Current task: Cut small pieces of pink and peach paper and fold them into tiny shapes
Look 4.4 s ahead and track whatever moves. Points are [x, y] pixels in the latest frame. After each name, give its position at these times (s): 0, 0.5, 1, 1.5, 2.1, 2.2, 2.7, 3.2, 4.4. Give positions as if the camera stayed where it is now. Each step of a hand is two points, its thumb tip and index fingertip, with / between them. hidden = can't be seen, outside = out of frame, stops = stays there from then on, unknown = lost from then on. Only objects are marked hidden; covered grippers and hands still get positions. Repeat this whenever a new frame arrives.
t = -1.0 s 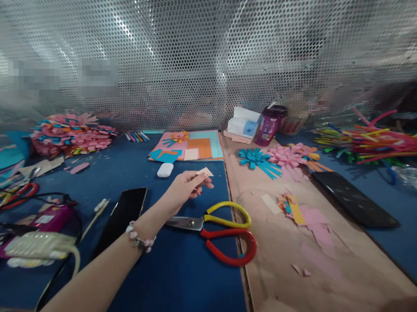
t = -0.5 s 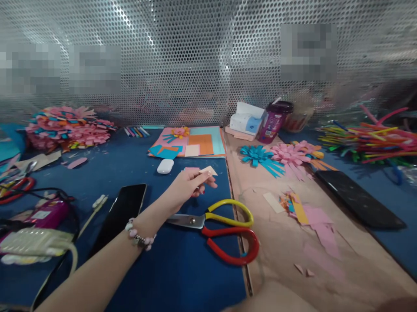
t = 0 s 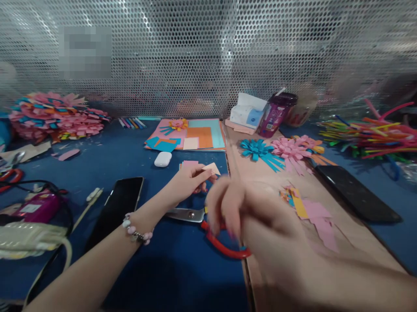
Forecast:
small peach paper piece: [212, 169] [216, 171] [218, 179] [214, 176] [212, 176] [212, 175] [211, 173] [212, 176] [207, 169]
left hand: [214, 171]/[217, 179] [217, 175]/[223, 180] [218, 181]/[224, 185] [214, 177]/[218, 186] [213, 176]/[214, 187] [212, 175]/[214, 185] [212, 173]/[214, 183] [214, 178]/[217, 188] [207, 169]/[210, 178]
right hand: [227, 206]/[211, 218] [221, 169]/[218, 175] [219, 174]/[220, 180] [218, 174]/[218, 181] [217, 176]/[218, 181] [216, 176]/[217, 180] [218, 172]/[215, 178] [215, 176]/[217, 182] [223, 183]/[209, 173]

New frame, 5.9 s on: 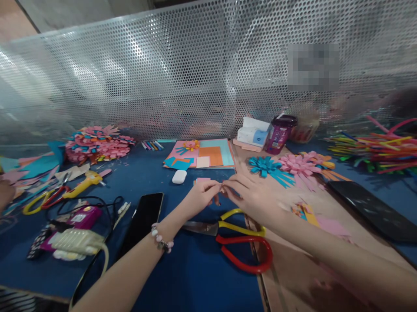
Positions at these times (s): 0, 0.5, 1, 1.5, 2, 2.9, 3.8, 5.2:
small peach paper piece: [222, 185] [222, 187] [222, 188] [218, 181] [224, 187] [223, 188] [225, 198] [187, 196]
left hand: [221, 185]/[220, 199] [221, 191]/[219, 202] [222, 188]/[222, 200] [220, 183]/[225, 189] [224, 187]/[229, 192] [224, 189]/[227, 195] [227, 197]/[227, 203] [188, 192]/[178, 199]
right hand: [227, 190]/[224, 186] [228, 190]/[224, 191] [227, 193]/[223, 190] [229, 194]/[218, 182] [227, 184]/[225, 188] [229, 183]/[226, 189] [228, 189]/[230, 203] [201, 190]/[203, 184]

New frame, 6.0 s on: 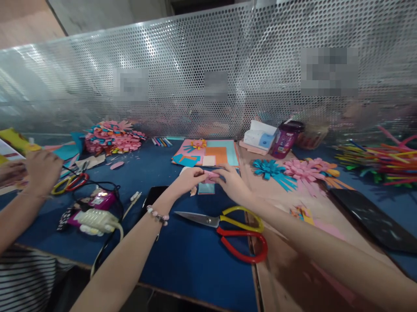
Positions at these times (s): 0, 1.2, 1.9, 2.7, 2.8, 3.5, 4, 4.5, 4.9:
left hand: [209, 175]/[209, 180] [222, 188]/[220, 181] [221, 181]/[220, 179] [220, 179]/[218, 180] stops
right hand: [214, 176]/[210, 171] [221, 179]/[223, 178] [224, 177]/[223, 180] stops

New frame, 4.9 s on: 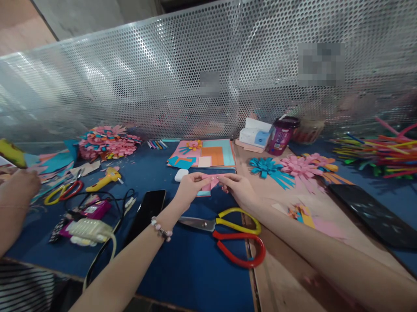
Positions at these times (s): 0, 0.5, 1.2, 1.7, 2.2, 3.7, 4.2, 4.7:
small pink paper square: [211, 180] [203, 168] [169, 156] [168, 160] [167, 161] [157, 181] [146, 150] [143, 148]
left hand: [213, 180]/[212, 179] [201, 170]/[200, 169] [166, 158]/[167, 158] [166, 159]/[167, 158] [166, 161]/[167, 160] [157, 180]/[158, 181] [146, 154]/[148, 159] unknown
right hand: [221, 178]/[219, 180] [223, 168]/[218, 180] [130, 249]/[160, 272] [131, 245]/[164, 274] [131, 243]/[162, 274] [157, 233]/[158, 213] [141, 237]/[151, 257] [135, 237]/[152, 263]

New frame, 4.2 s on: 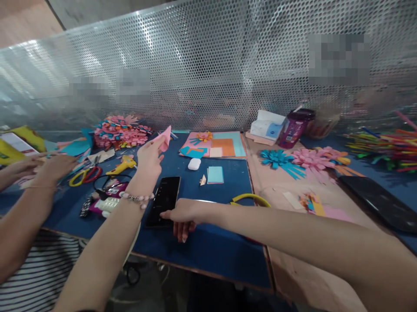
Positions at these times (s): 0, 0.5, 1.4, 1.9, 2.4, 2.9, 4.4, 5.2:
small pink paper square: [165, 137] [163, 135] [158, 132] [160, 133] [160, 134] [160, 134] [179, 149] [176, 149]
right hand: [163, 215]/[174, 231] [158, 214]/[175, 236] [170, 213]/[176, 236] [172, 230]/[171, 226] [180, 191]/[174, 185] [186, 184]/[177, 179] [171, 225]/[171, 223] [155, 221]/[183, 240]

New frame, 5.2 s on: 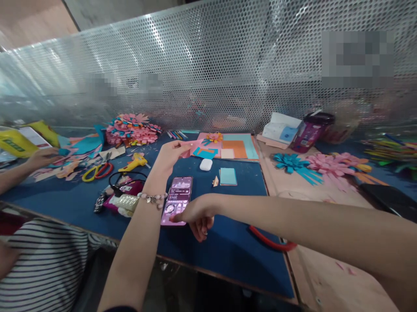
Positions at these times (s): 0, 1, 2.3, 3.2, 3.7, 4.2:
small pink paper square: [192, 148] [192, 148] [192, 143] [199, 154] [206, 168] [206, 163]
left hand: [192, 146]/[191, 147] [192, 147]/[191, 149] [190, 144]/[189, 145] [198, 152]/[197, 155] [207, 169]/[206, 168] [203, 161]/[202, 163]
right hand: [170, 220]/[199, 241] [172, 216]/[196, 244] [185, 206]/[177, 196] [209, 167]/[208, 163] [215, 169]/[213, 174] [217, 176]/[214, 176]

